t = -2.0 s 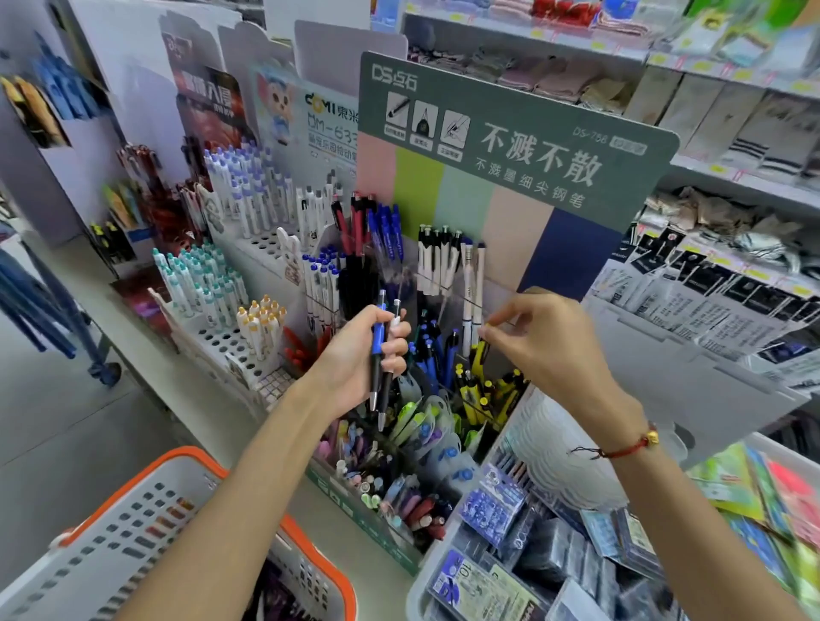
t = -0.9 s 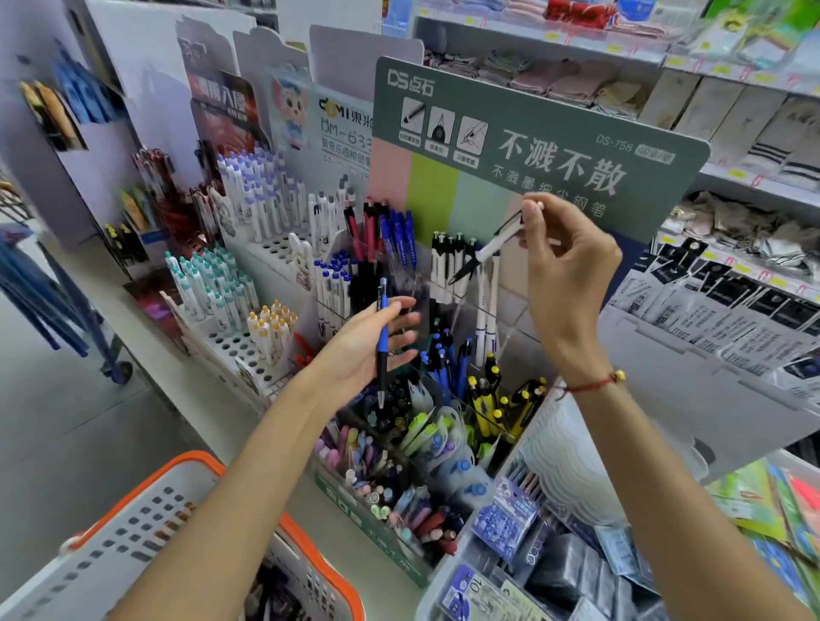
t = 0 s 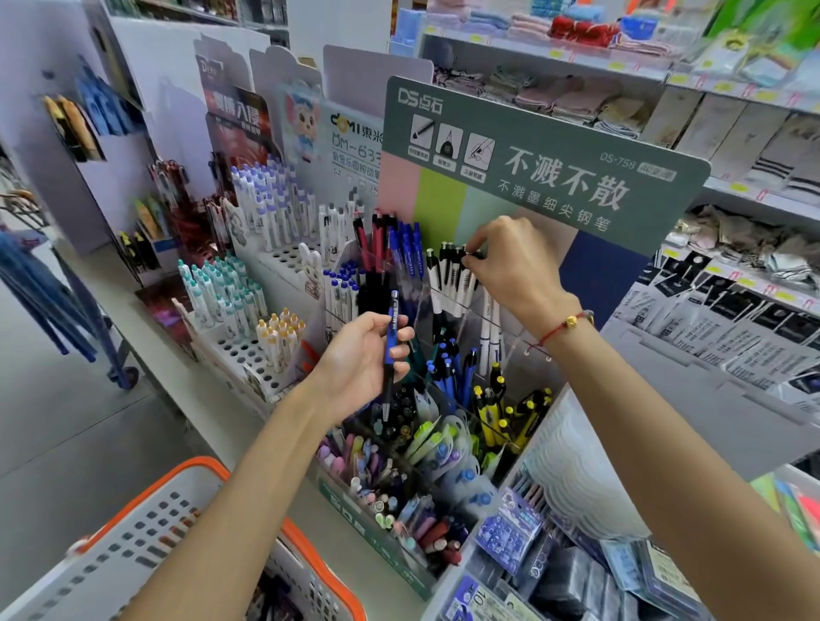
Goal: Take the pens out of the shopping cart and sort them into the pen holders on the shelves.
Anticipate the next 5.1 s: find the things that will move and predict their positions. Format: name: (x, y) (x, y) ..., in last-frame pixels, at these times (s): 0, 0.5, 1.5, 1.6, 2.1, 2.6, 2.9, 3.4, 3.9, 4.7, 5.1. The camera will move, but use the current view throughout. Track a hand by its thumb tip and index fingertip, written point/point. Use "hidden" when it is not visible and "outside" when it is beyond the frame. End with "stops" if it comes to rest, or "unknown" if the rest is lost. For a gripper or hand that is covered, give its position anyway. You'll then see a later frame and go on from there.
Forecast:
blue pen with black grip: (389, 352) (462, 297) hidden hidden hidden hidden hidden hidden hidden hidden hidden
left hand: (394, 320)/(408, 323) (453, 317)/(453, 295) (389, 371)/(394, 366) (345, 392)/(352, 390) outside outside outside outside outside outside outside
right hand: (473, 253)/(473, 250) (473, 268)/(468, 263) (427, 345)/(427, 347) (370, 376)/(375, 375) outside outside outside outside outside outside outside

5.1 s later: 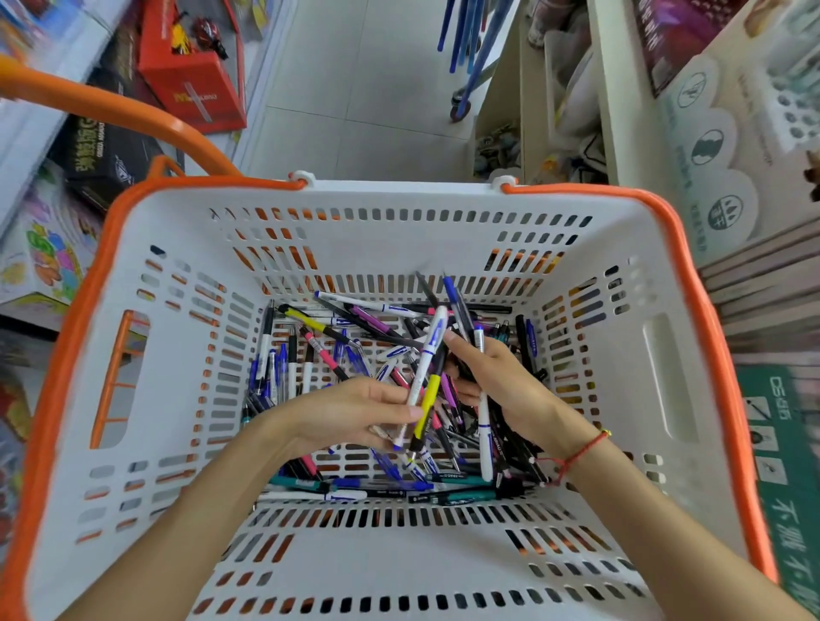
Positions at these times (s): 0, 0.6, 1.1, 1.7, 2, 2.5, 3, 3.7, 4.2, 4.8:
yellow and black pen: (428, 399) (414, 406) (401, 372) (402, 328) (398, 341) (313, 332) (370, 363) (358, 359) (324, 345) (384, 385)
white pen with blue markings: (422, 371) (358, 367) (354, 357) (386, 354) (371, 355) (325, 355) (309, 433) (314, 438) (319, 405) (330, 451)
white pen with blue markings: (483, 405) (488, 407) (478, 422) (466, 429) (463, 436) (487, 448) (514, 453) (524, 432) (520, 428) (492, 437)
clear pen with blue grip: (459, 314) (462, 311) (477, 328) (474, 343) (480, 353) (416, 367) (399, 412) (414, 368) (408, 400) (400, 409)
slim black pen: (442, 314) (451, 318) (466, 335) (460, 353) (469, 369) (397, 365) (379, 431) (375, 381) (346, 351) (358, 428)
long black pen: hidden hidden (491, 456) (472, 468) (473, 472) (512, 463) (539, 460) (543, 445) (532, 450) (518, 456)
left hand: (427, 414)/(438, 422) (373, 381)/(379, 374) (386, 337)/(391, 339) (369, 322)/(385, 327) (362, 330)/(383, 339) (315, 321)/(335, 325) (384, 365)/(371, 395) (383, 362)/(400, 402) (356, 346)/(376, 348) (412, 394)/(408, 418)
right hand: (443, 331)/(450, 367) (447, 339)/(440, 363) (453, 349)/(437, 367) (449, 356)/(427, 357) (449, 366)/(437, 370) (407, 391)/(392, 412) (415, 445)/(417, 476) (437, 349)/(430, 395) (431, 391)/(430, 407) (430, 352)/(429, 397)

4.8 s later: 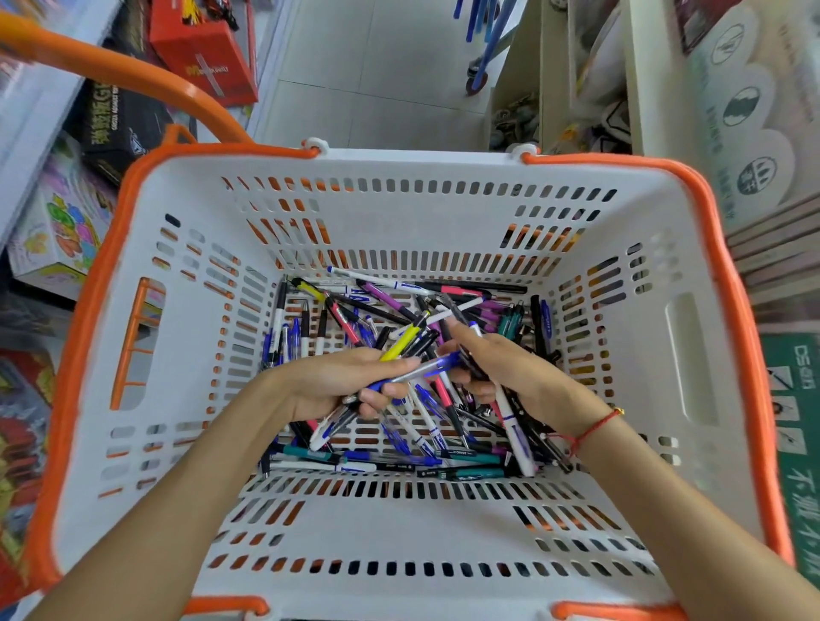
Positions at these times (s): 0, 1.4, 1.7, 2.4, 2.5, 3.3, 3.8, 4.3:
yellow and black pen: (395, 350) (400, 350) (399, 357) (398, 348) (391, 338) (387, 345) (334, 298) hidden
white pen with blue markings: (341, 412) (362, 411) (353, 421) (356, 412) (356, 404) (350, 407) (353, 365) (379, 410)
white pen with blue markings: (502, 403) (451, 394) (445, 410) (410, 380) (404, 371) (404, 362) (367, 296) (403, 360)
clear pen with blue grip: (410, 374) (398, 396) (384, 404) (387, 389) (384, 380) (381, 375) (352, 321) (389, 383)
pink and black pen: hidden (440, 380) (441, 389) (456, 406) (452, 395) (444, 358) (399, 312) (396, 372)
slim black pen: (369, 391) (382, 391) hidden hidden hidden hidden (354, 265) hidden
long black pen: (528, 423) (503, 448) (493, 442) (461, 415) (463, 408) (474, 384) (473, 451) (471, 360)
left hand: (423, 359)/(418, 382) (433, 371)/(444, 388) (435, 377)/(442, 394) (434, 365)/(436, 384) (433, 358)/(425, 376) (446, 371)/(418, 374) (379, 275)/(398, 297) (427, 362)/(413, 376)
right hand: (441, 319)/(439, 364) (428, 327)/(461, 359) (419, 339)/(451, 363) (457, 320)/(436, 325) (462, 317)/(441, 314) (498, 291)/(470, 301) (428, 330)/(424, 370) (538, 267)/(532, 305)

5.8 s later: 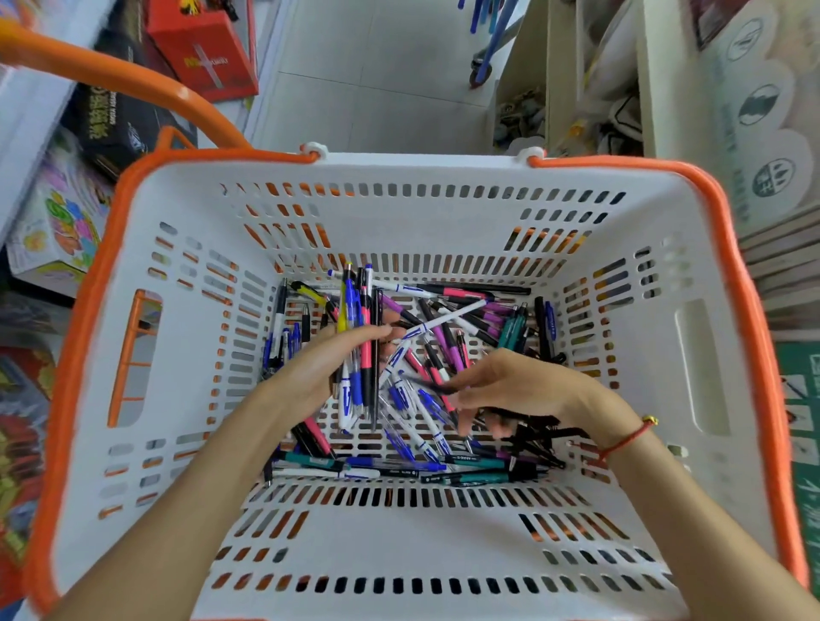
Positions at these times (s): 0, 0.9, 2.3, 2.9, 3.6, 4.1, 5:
yellow and black pen: (342, 327) (517, 301) outside outside outside outside outside
white pen with blue markings: (346, 378) (470, 364) outside outside outside outside outside
white pen with blue markings: (359, 352) (543, 333) outside outside outside outside outside
clear pen with blue grip: (354, 339) (509, 333) outside outside outside outside outside
pink and black pen: (366, 343) (523, 345) outside outside outside outside hidden
slim black pen: (375, 352) (535, 360) outside outside hidden hidden outside
long black pen: (480, 403) (591, 332) hidden hidden hidden hidden hidden
left hand: (397, 325)/(402, 322) (579, 339)/(575, 371) outside outside outside unknown
right hand: (448, 402)/(436, 405) (605, 324)/(630, 292) unknown

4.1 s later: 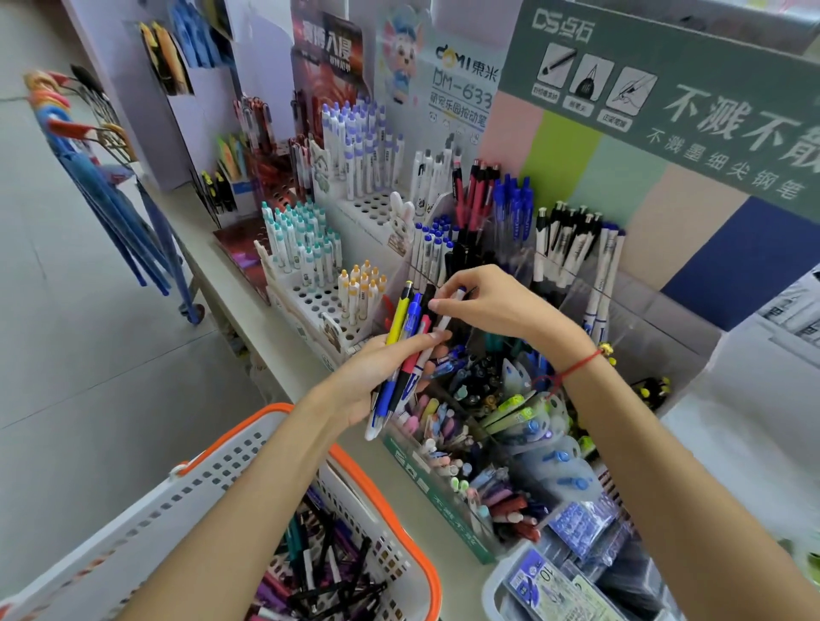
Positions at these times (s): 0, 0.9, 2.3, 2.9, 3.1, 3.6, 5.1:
yellow and black pen: (395, 330) (388, 322) (484, 314) (495, 308) (499, 308) (420, 301) (471, 346)
white pen with blue markings: (383, 397) (384, 383) (479, 386) (482, 381) (486, 379) (423, 360) (464, 395)
white pen with blue markings: (429, 348) (417, 337) (655, 261) (624, 282) (635, 261) hidden hidden
clear pen with blue grip: (398, 356) (395, 347) (493, 346) (500, 347) (507, 345) (432, 338) (575, 328)
pink and black pen: (414, 352) (497, 176) hidden hidden hidden hidden hidden
slim black pen: hidden (411, 308) (510, 325) (521, 321) (531, 322) (540, 245) hidden
left hand: (442, 333)/(453, 335) (430, 317)/(444, 323) (527, 308)/(542, 319) (528, 311)/(544, 318) (539, 310)/(556, 313) (445, 292)/(467, 294) (495, 329)/(511, 343)
right hand: (426, 298)/(435, 306) (526, 137)/(534, 142) (707, 224)/(749, 193) (625, 245)/(634, 216) (562, 265)/(564, 251) (580, 220)/(594, 203) (579, 303)/(591, 281)

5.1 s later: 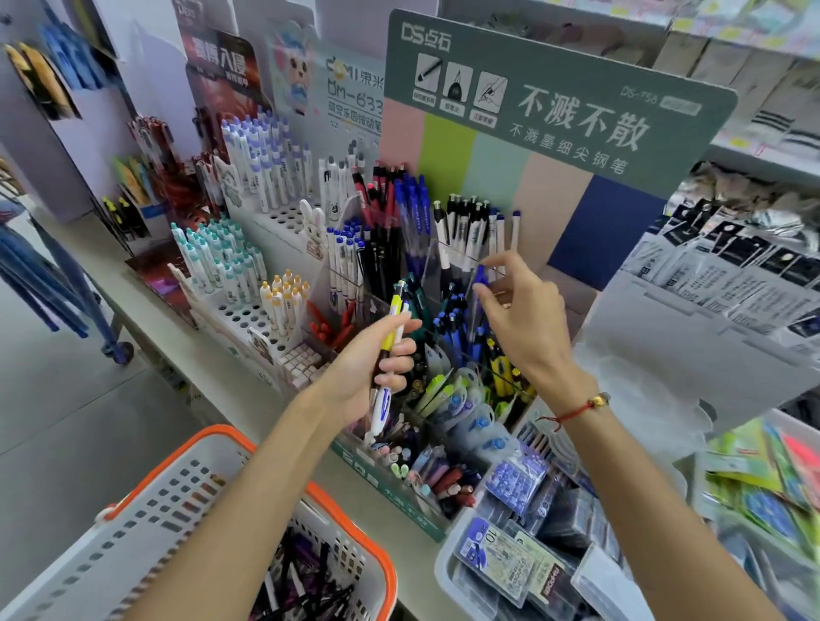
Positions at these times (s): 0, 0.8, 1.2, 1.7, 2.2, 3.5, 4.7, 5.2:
yellow and black pen: (388, 335) (406, 334) (390, 300) (397, 308) (433, 307) hidden hidden hidden
white pen with blue markings: (387, 382) (405, 363) (503, 241) (546, 231) hidden hidden hidden hidden
left hand: (408, 316)/(425, 327) (426, 318)/(443, 318) (408, 289)/(422, 277) (393, 308)/(427, 297) (438, 306)/(450, 287) (478, 330)/(478, 312) outside outside
right hand: (476, 282)/(484, 261) (427, 286)/(431, 303) (539, 214)/(532, 207) (576, 187)/(594, 171) (479, 231)/(496, 206) (516, 342)/(518, 334) outside outside

